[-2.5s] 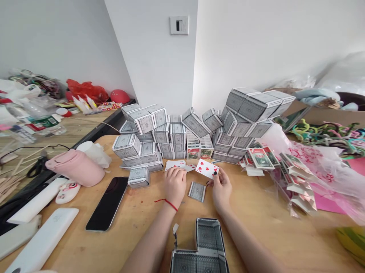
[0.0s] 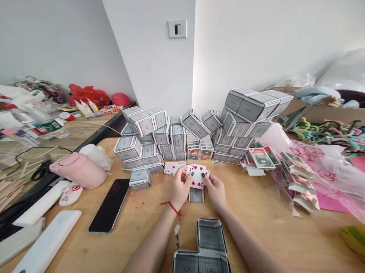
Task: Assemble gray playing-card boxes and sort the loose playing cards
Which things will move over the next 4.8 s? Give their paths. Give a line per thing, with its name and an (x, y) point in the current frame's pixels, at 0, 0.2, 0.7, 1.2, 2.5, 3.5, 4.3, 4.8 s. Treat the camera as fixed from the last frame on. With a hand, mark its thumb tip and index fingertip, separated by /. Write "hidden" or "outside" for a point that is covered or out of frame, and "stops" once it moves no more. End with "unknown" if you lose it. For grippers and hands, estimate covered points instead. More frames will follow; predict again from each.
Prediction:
left hand: (190, 175)/(188, 167) (190, 174)/(189, 172) (191, 175)/(188, 183) (192, 176)/(190, 183) (195, 181)/(196, 180) (196, 177)/(189, 184) (193, 177)/(191, 190) (191, 176)/(190, 189)

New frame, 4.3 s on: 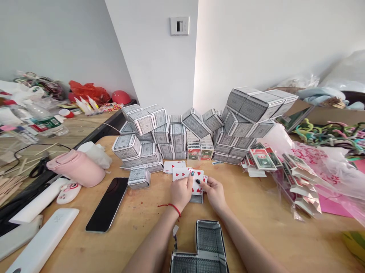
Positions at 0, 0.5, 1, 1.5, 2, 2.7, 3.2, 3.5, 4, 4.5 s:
pair of red heart playing cards: (197, 181) (195, 180) (195, 180) (201, 181) (193, 178) (196, 173) (196, 173) (199, 171) (199, 172) (199, 176)
left hand: (192, 177)/(191, 191) (191, 176)/(189, 190) (191, 178)/(191, 184) (199, 183)/(200, 180) (187, 176)/(188, 184) (187, 175)/(188, 186) (193, 177)/(191, 186) (200, 180)/(197, 189) (197, 177)/(195, 185) (198, 181)/(198, 186)
right hand: (199, 182)/(197, 179) (203, 179)/(197, 178) (201, 180)/(196, 179) (202, 181)/(200, 181) (200, 181)/(194, 180) (203, 177)/(199, 177) (204, 177)/(200, 178) (205, 180)/(203, 179) (210, 175)/(205, 175) (204, 179)/(204, 181)

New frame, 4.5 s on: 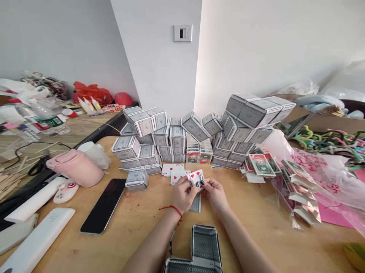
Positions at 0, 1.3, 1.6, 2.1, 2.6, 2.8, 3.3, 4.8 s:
left hand: (196, 185)/(195, 190) (189, 180)/(190, 169) (189, 180)/(190, 170) (189, 180)/(190, 170) (189, 181)/(191, 171) (189, 181)/(191, 170) (189, 181)/(190, 170) (191, 182)/(195, 174)
right hand: (202, 183)/(202, 185) (198, 185)/(200, 175) (199, 186)/(202, 171) (199, 186)/(201, 171) (202, 180)/(199, 173) stops

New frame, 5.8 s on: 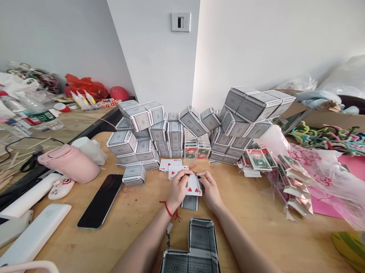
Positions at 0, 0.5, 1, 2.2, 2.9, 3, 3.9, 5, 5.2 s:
pair of red heart playing cards: (193, 185) (192, 183) (190, 184) (191, 188) (194, 177) (194, 177) (194, 180) (193, 183) (193, 183)
left hand: (188, 177)/(194, 177) (188, 177)/(194, 175) (189, 179)/(192, 176) (190, 177)/(191, 172) (189, 178)/(189, 180) (190, 178)/(190, 181) (187, 175)/(192, 170) (187, 178)/(192, 174) (186, 178)/(191, 177)
right hand: (199, 177)/(198, 177) (198, 175)/(197, 176) (196, 181)/(194, 182) (194, 183)/(195, 186) (199, 177)/(199, 169) (199, 177)/(199, 173) (200, 177)/(198, 176) stops

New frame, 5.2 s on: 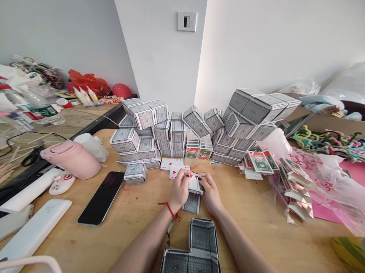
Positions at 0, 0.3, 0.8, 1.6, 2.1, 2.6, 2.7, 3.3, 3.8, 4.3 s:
pair of red heart playing cards: (194, 184) (195, 185) (193, 187) (188, 180) (189, 180) (192, 182) (191, 182) (192, 176) stops
left hand: (188, 178)/(193, 177) (188, 178)/(192, 179) (188, 180)/(193, 182) (188, 174)/(189, 176) (196, 179)/(196, 179) (197, 177)/(195, 177) (196, 177)/(194, 177) (191, 169)/(191, 168) (192, 175)/(194, 165) (189, 173)/(190, 163)
right hand: (200, 179)/(199, 178) (200, 180)/(199, 178) (200, 178)/(197, 180) (194, 184)/(192, 184) (193, 183)/(192, 185) (196, 184)/(197, 187) (196, 184)/(196, 187) (193, 180)/(194, 179) (197, 178)/(196, 175) (200, 179)/(198, 178)

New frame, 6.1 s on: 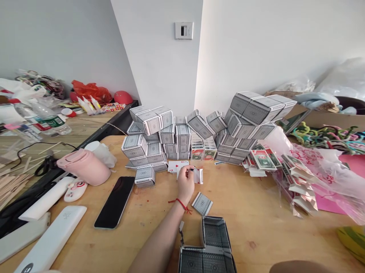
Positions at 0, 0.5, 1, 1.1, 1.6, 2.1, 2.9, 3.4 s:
pair of red heart playing cards: (197, 176) (197, 176) (201, 172) (202, 173) (204, 177) (206, 179) (205, 173) (208, 177)
left hand: (191, 172)/(193, 168) (191, 171)/(194, 168) (194, 171)/(194, 167) (194, 171)/(194, 167) (198, 174)/(202, 170) (201, 177)/(203, 173) (194, 173)/(194, 169) (206, 186)/(204, 187)

